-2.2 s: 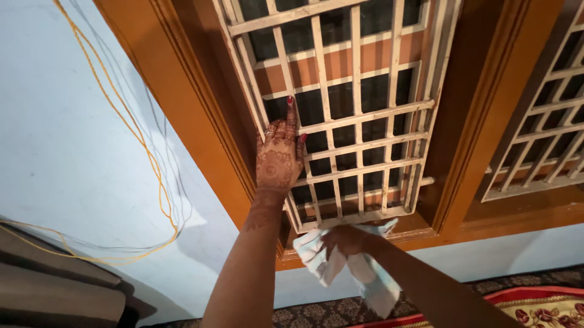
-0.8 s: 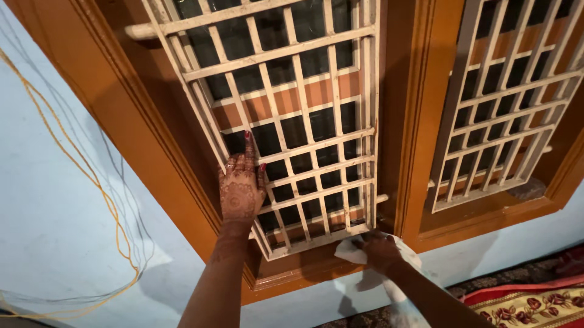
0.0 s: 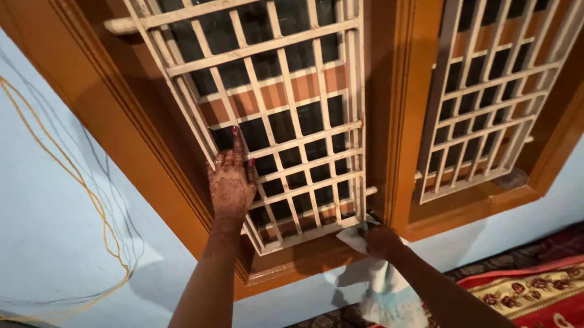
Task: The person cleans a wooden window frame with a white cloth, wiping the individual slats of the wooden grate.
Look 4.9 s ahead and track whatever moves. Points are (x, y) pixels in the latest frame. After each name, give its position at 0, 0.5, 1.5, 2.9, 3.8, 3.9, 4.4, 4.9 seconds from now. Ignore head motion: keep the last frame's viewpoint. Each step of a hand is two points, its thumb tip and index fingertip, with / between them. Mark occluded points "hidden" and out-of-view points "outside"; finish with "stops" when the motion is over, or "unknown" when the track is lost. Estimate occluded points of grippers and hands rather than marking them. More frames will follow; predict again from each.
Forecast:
white cloth with pale blue stripes: (383, 273) (353, 198) (353, 215) (337, 187) (270, 200) (268, 200) (252, 209) (264, 208)
left hand: (252, 163)/(234, 133) (249, 162)/(230, 132) (248, 164)/(231, 135) (252, 166)/(234, 136) (286, 225)/(268, 199) (284, 226)/(266, 201) (276, 207)/(241, 190) (261, 206)/(241, 177)
right hand: (370, 245)/(368, 237) (364, 212)/(353, 178) (364, 231)/(352, 201) (337, 188)/(318, 162) (280, 198)/(273, 185) (275, 201)/(265, 185) (270, 201)/(260, 180) (321, 122)/(326, 86)

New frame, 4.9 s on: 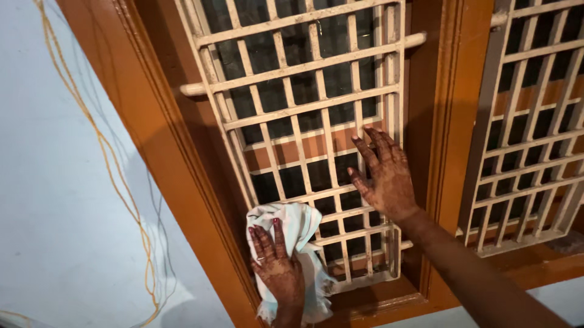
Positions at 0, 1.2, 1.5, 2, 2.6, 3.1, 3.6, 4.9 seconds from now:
white cloth with pale blue stripes: (292, 251) (287, 245) (266, 198) (285, 250) (271, 219) (282, 261) (274, 237) (275, 252)
left hand: (289, 248)/(272, 218) (274, 241)/(257, 207) (252, 196)/(229, 161) (267, 250)/(259, 218) (258, 213)/(232, 186) (273, 253)/(254, 234) (262, 219)/(234, 209) (273, 255)/(253, 240)
right hand: (353, 171)/(358, 139) (355, 172)/(367, 140) (358, 171)/(368, 137) (378, 162)/(396, 133) (388, 160)/(388, 140) (384, 170)/(391, 134) (387, 167)/(401, 136) (385, 168)/(408, 136)

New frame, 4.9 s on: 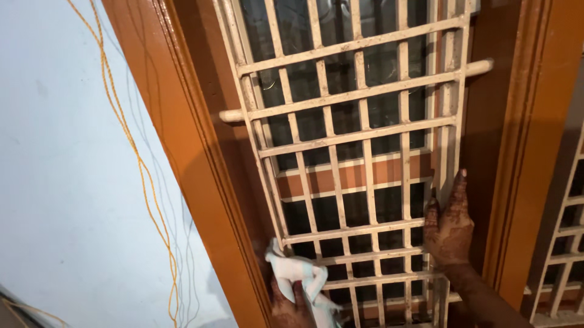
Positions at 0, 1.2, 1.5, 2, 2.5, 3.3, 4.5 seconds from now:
white cloth with pale blue stripes: (303, 281) (306, 302) (305, 309) (304, 281) (302, 292) (308, 244) (321, 278)
left hand: (301, 284)/(281, 265) (303, 300)/(279, 274) (300, 322)/(281, 295) (290, 287)/(272, 255) (293, 295)/(280, 266) (300, 262)/(301, 227) (311, 284)/(313, 252)

